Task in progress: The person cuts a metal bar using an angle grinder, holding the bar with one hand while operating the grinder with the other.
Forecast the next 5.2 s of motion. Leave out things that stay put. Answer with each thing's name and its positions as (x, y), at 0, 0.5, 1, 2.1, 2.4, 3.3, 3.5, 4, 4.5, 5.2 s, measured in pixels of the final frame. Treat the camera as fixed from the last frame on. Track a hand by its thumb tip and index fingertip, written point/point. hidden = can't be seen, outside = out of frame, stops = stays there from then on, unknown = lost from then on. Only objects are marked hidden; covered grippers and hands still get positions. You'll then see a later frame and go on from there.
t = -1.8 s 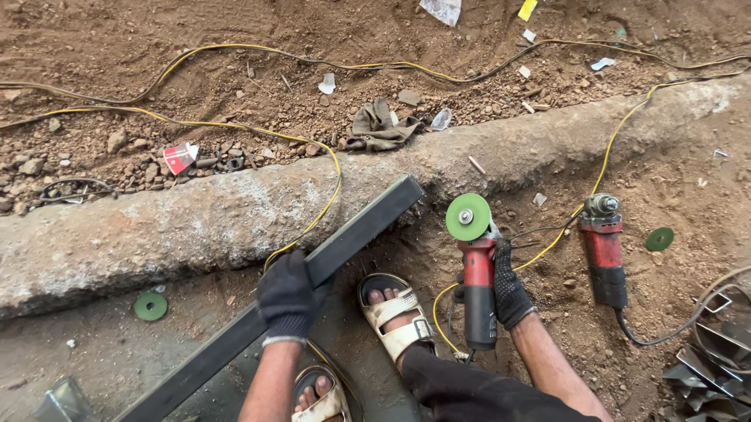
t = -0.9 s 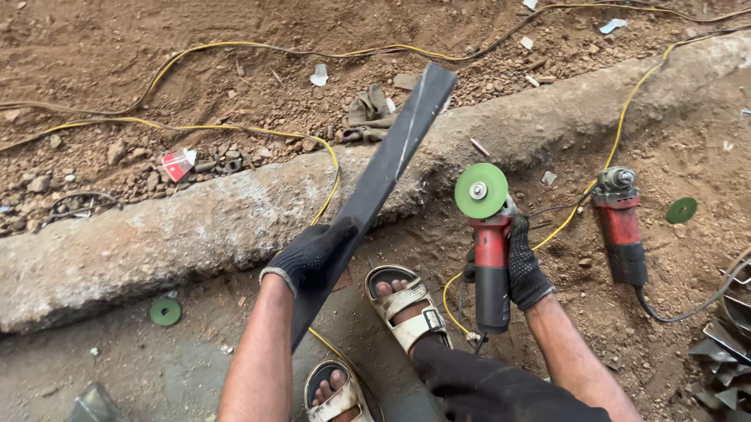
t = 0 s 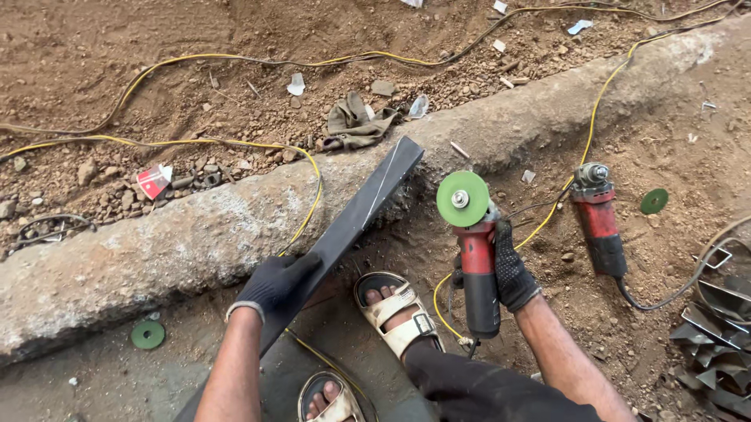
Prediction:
dark square metal bar: (303, 279) (282, 297) (282, 297) (277, 311) (272, 303) (255, 315) (255, 326) (259, 327) (262, 325) (267, 322)
red angle grinder with green disc: (475, 252) (469, 206) (469, 205) (482, 215) (480, 234) (462, 234) (459, 231) (461, 227) (457, 230) (460, 234)
left hand: (314, 257)/(303, 272) (477, 295)/(442, 243) (477, 286)/(438, 250) (333, 269)/(310, 244) (324, 276)/(308, 245) (329, 263)/(307, 254) (337, 265)/(310, 252) (344, 265)/(313, 251) (348, 265)/(316, 249) (350, 265)/(318, 247)
right hand: (513, 214)/(465, 223) (514, 190)/(459, 192) (514, 184)/(450, 199) (517, 178)/(469, 192) (490, 193)/(469, 214) (453, 205)/(457, 223) (449, 208)/(454, 219) (454, 212)/(454, 211) (445, 204)/(457, 223) (446, 210)/(461, 226)

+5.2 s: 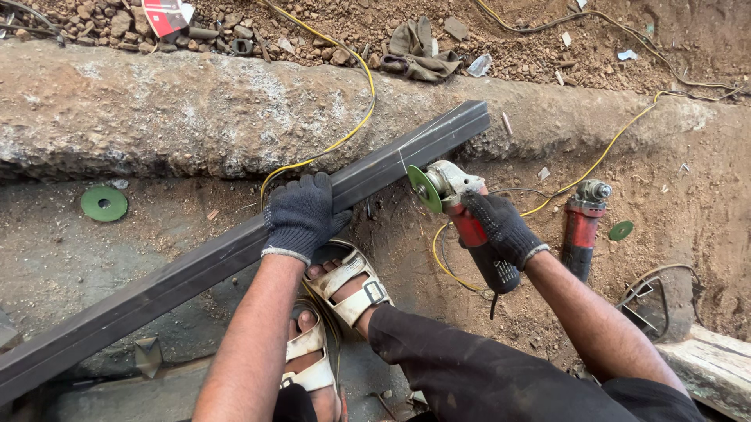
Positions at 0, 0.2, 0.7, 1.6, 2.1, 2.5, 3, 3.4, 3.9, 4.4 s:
dark square metal bar: (235, 249) (237, 249) (240, 249) (241, 248) (243, 247) (244, 247) (247, 246) (246, 246) (251, 245) (253, 243)
red angle grinder with green disc: (469, 225) (471, 225) (472, 223) (479, 221) (474, 219) (471, 214) (475, 213) stops
right hand: (469, 198)/(469, 218) (471, 197)/(470, 217) (467, 205)/(465, 203) (481, 199)/(476, 199) (473, 198)/(465, 193) (474, 200)/(469, 192) (478, 208)/(472, 189) (474, 208)/(473, 190) (482, 194)/(476, 189) (482, 201)/(477, 184)

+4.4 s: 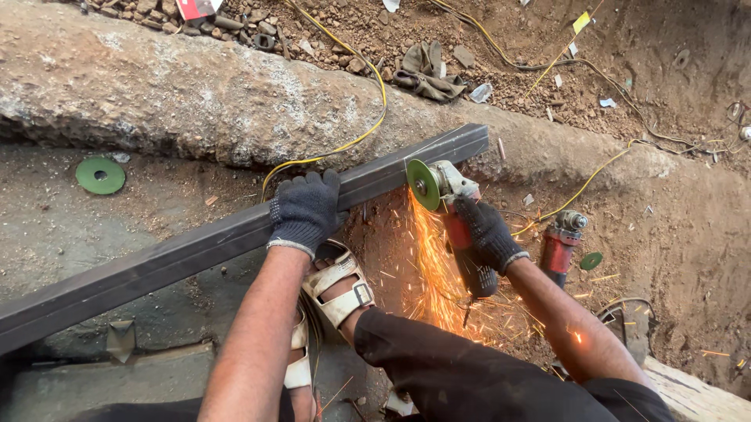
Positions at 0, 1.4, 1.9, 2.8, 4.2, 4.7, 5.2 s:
dark square metal bar: (235, 234) (234, 237) (237, 234) (236, 233) (231, 232) (237, 271) (204, 257)
red angle grinder with green disc: (458, 229) (462, 224) (463, 225) (464, 229) (475, 248) (467, 319) (456, 294)
left hand: (336, 212)/(327, 183) (349, 215)/(333, 183) (343, 215)/(334, 182) (350, 215)/(335, 179) (351, 214)/(337, 174) (354, 253)/(346, 221) (340, 244)/(301, 197)
right hand: (461, 221)/(458, 205) (464, 219)/(463, 196) (458, 227)/(461, 199) (457, 237)/(464, 200) (510, 229)/(462, 228) (486, 242)/(441, 242) (473, 252)/(439, 259)

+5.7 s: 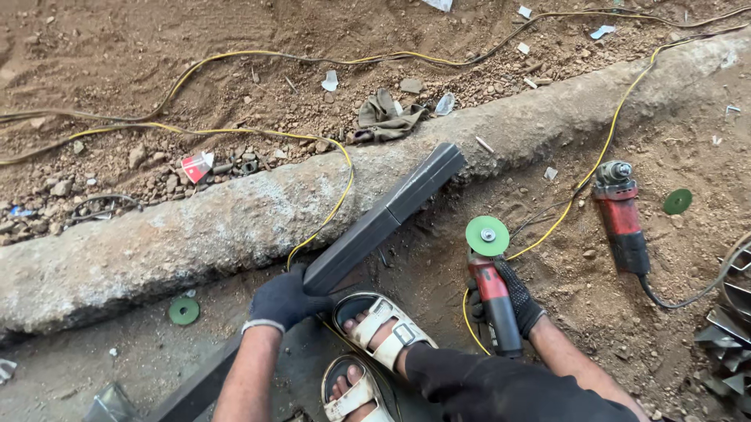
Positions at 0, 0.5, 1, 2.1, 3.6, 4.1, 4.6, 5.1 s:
dark square metal bar: (299, 293) (257, 253) (203, 91) (293, 105) (327, 98) stops
red angle grinder with green disc: (493, 287) (500, 297) (502, 282) (489, 267) (493, 274) (524, 216) (540, 202) (552, 193)
yellow power cable: (349, 185) (349, 185) (349, 185) (349, 185) (204, 226) (238, 229) stops
left hand: (332, 307)/(304, 276) (278, 279)/(252, 248) (235, 122)/(230, 113) (301, 150)/(270, 143) (134, 289)/(107, 280) (513, 281)/(480, 224) (532, 271)/(506, 227) (522, 278)/(498, 231)
right hand: (498, 261)/(473, 270) (505, 268)/(480, 290) (500, 254)/(481, 280) (486, 248)/(470, 264) (487, 253)/(473, 268) (524, 221)/(508, 216) (584, 185)/(532, 183) (610, 173)/(544, 172)

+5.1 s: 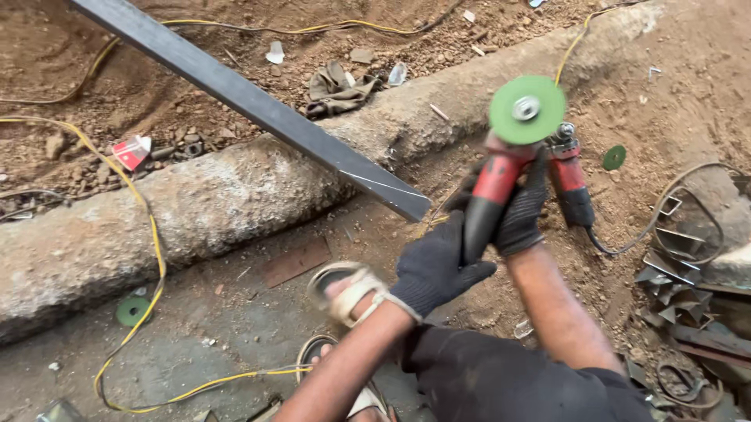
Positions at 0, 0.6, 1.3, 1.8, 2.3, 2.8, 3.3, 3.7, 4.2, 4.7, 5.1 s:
dark square metal bar: (241, 94) (268, 122) (268, 147) (278, 150) (283, 152) (284, 149) (284, 150) (282, 148) (289, 146) stops
red angle grinder with green disc: (500, 173) (525, 169) (497, 178) (479, 188) (474, 189) (477, 188) (483, 190) (493, 183) (490, 186) stops
left hand: (480, 262)/(452, 217) (285, 103)/(227, 108) (258, 116)/(201, 111) (259, 110)/(216, 118) (258, 107)/(224, 120) (256, 106)/(212, 119) (262, 106)/(219, 119) (253, 106)/(229, 114) (250, 107)/(242, 116) stops
right hand: (553, 149)/(490, 152) (505, 157)/(511, 156) (472, 161)/(487, 175) (457, 176)/(470, 181) (448, 179)/(469, 183) (453, 173)/(469, 182) (479, 186)/(466, 184) (489, 176)/(475, 175) (488, 177)/(474, 177) (483, 177)/(475, 180) (489, 185)/(471, 181)

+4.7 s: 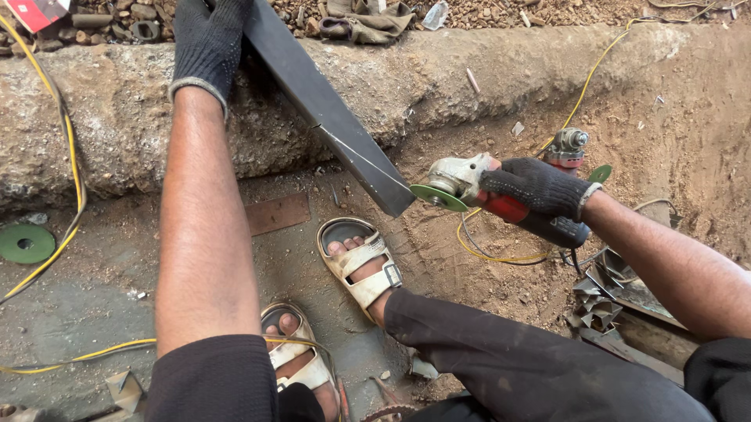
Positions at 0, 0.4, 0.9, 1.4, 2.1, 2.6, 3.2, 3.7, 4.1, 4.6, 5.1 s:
left hand: outside outside outside/(227, 1) outside outside outside outside outside stops
right hand: (497, 187)/(486, 186) (502, 197)/(484, 186) (488, 181)/(486, 188) (489, 181)/(484, 185) (502, 192)/(485, 181) (491, 180)/(484, 180) (489, 183)/(490, 181) (488, 174)/(494, 184) (485, 171)/(486, 176) (497, 185)/(482, 175) (505, 187)/(491, 181)

